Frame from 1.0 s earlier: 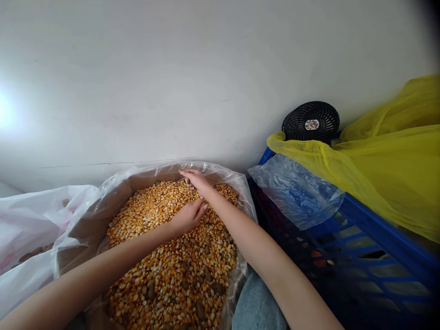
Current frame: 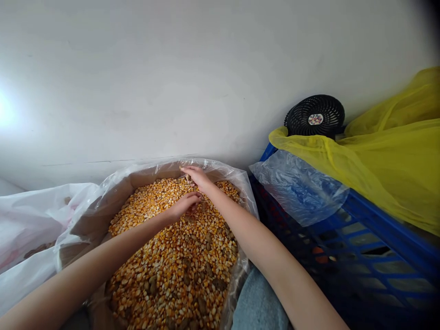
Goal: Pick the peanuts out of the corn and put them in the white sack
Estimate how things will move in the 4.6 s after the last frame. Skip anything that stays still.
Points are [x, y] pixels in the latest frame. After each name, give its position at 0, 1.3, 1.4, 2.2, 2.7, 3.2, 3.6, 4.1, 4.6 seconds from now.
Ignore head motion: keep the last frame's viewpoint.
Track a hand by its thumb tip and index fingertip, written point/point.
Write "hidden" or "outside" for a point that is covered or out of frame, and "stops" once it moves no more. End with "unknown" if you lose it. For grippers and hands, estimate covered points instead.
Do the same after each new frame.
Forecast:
handful of brown peanuts: hidden hidden [198, 199] hidden hidden hidden hidden [184, 225] [29, 231]
left hand: [201, 200]/[203, 201] [206, 205]/[203, 204] [202, 204]/[201, 205] [192, 239]/[186, 236] [195, 241]/[192, 236] [197, 247]/[196, 243] [198, 247]/[196, 247] [190, 236]/[189, 232] [49, 217]/[54, 227]
right hand: [182, 169]/[183, 171] [184, 168]/[185, 170] [184, 167]/[186, 170] [184, 166]/[186, 169] [184, 166]/[185, 169] [183, 168]/[185, 171] [183, 169]/[184, 171] [182, 167]/[185, 170] [176, 179]/[179, 181]

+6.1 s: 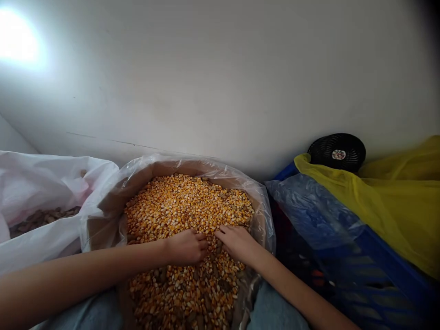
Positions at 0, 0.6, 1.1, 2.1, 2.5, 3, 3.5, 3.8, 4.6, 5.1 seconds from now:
handful of brown peanuts: hidden [251, 206] [255, 205] [254, 207] [252, 205] [247, 220] [240, 224] [260, 215] hidden hidden
left hand: [203, 263]/[200, 255] [201, 263]/[200, 258] [202, 263]/[201, 259] [203, 263]/[201, 259] [203, 265]/[201, 260] [212, 237]/[211, 239] [204, 217]/[206, 219] [201, 214]/[203, 223] [222, 236]/[219, 245] [223, 251]/[221, 248]
right hand: [225, 241]/[218, 240] [253, 204]/[249, 210] [255, 203]/[255, 211] [253, 202]/[254, 211] [254, 203]/[252, 206] [239, 220]/[240, 223] [238, 225]/[239, 226] [265, 202]/[259, 213] [242, 222]/[240, 220] [238, 215]/[237, 218]

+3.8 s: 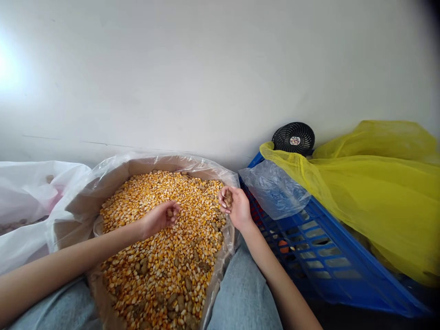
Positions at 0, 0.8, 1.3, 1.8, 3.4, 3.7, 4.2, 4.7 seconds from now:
handful of brown peanuts: [228, 198] hidden hidden hidden hidden [228, 204] [240, 202] [237, 205]
left hand: [177, 205]/[180, 213] [198, 223]/[196, 231] [201, 237]/[200, 235] [200, 229]/[202, 231] [208, 223]/[205, 218] [209, 222]/[207, 222] [194, 202]/[198, 206] [191, 226]/[190, 224]
right hand: [231, 187]/[227, 197] [217, 208]/[216, 207] [213, 202]/[213, 206] [212, 223]/[210, 226] unknown

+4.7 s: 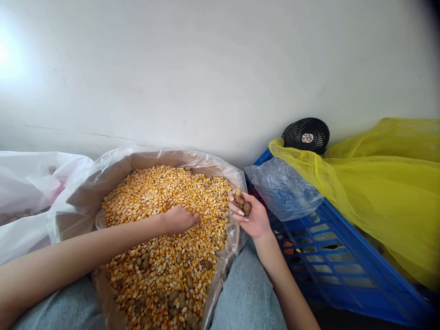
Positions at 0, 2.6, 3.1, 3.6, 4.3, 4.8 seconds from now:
handful of brown peanuts: [243, 204] hidden hidden hidden hidden [190, 222]
left hand: [193, 222]/[193, 220] [191, 226]/[191, 225] [197, 226]/[192, 222] [176, 199]/[177, 209] [146, 268]/[142, 263] [21, 175]/[11, 170]

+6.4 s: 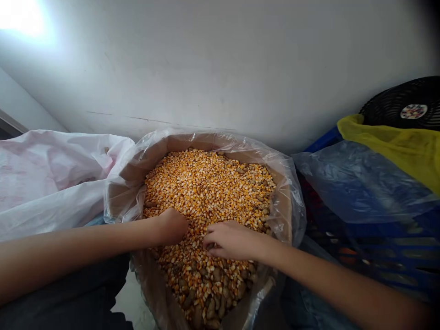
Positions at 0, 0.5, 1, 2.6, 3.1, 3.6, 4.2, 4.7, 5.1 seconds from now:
left hand: [181, 234]/[178, 235] outside/[236, 315] [213, 262]/[231, 263] [240, 285]/[244, 254] [236, 213]/[237, 198] [258, 263]/[270, 247] [240, 218]/[251, 210] unknown
right hand: [210, 252]/[208, 249] [218, 222]/[213, 219] [227, 214]/[221, 212] [233, 189]/[225, 187] [227, 190]/[219, 188] [227, 182]/[219, 181] [230, 187]/[222, 185] stops

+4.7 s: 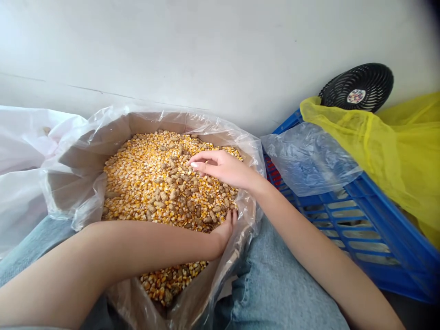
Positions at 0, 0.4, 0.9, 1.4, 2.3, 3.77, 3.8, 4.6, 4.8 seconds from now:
right hand: [195, 167]/[187, 166] [196, 167]/[186, 166] [196, 172]/[187, 170] [197, 169]/[187, 167] [200, 169]/[191, 169] [179, 159]/[181, 141] [180, 158]/[182, 140] [181, 162]/[183, 148] [182, 160]/[184, 145]

